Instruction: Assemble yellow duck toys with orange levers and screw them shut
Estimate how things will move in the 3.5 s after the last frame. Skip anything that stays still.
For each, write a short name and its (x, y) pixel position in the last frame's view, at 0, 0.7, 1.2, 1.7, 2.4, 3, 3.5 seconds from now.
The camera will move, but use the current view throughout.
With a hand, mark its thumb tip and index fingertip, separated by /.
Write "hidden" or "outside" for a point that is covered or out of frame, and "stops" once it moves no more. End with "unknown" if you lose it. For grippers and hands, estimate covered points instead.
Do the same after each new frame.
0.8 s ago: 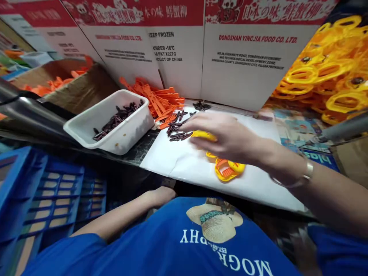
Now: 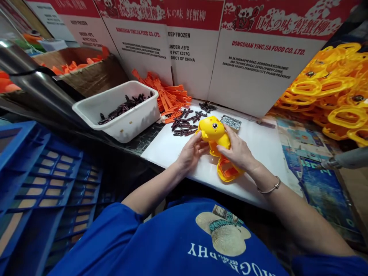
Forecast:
yellow duck toy with orange lever: (219, 144) (226, 152) (234, 158) (235, 160) (230, 161) (234, 167) (234, 166)
left hand: (204, 131)/(206, 134) (217, 143)/(213, 132) (229, 147)/(219, 134) (239, 145)/(220, 128) (236, 153)/(210, 129) (237, 158)/(210, 130) (233, 155)/(208, 129)
right hand: (218, 145)/(221, 124) (239, 145)/(230, 136) (246, 151)/(234, 142) (242, 154)/(234, 143) (234, 158)/(231, 143) (243, 163)/(234, 148) (241, 158)/(232, 146)

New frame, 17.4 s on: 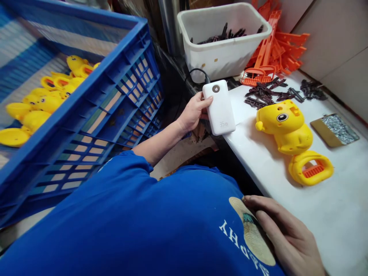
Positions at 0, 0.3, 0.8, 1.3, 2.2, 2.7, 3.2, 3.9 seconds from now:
right hand: (257, 211)/(248, 203) (256, 209)/(247, 202) (216, 152)/(215, 133) (210, 158)/(209, 142) (216, 158)/(213, 148) (222, 154)/(218, 149) (233, 156)/(227, 151) (241, 148)/(250, 129)

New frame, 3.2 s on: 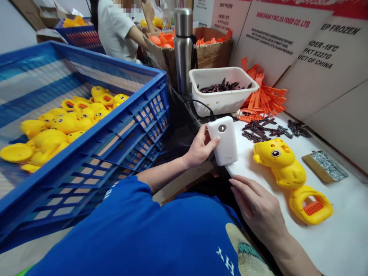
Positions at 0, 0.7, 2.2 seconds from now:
white power bank: (224, 141) (226, 145) (229, 164)
left hand: (224, 138)/(216, 129) (224, 140)/(217, 131) (225, 142)/(224, 146)
right hand: (236, 188)/(230, 182) (243, 181)/(250, 162) (247, 177)/(240, 172)

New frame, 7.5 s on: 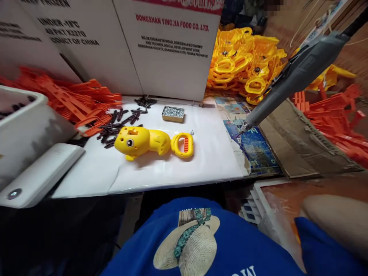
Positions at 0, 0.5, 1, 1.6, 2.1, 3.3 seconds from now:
yellow duck toy with orange lever: (154, 143) (156, 144) (160, 141) (186, 164) (192, 160) (188, 175)

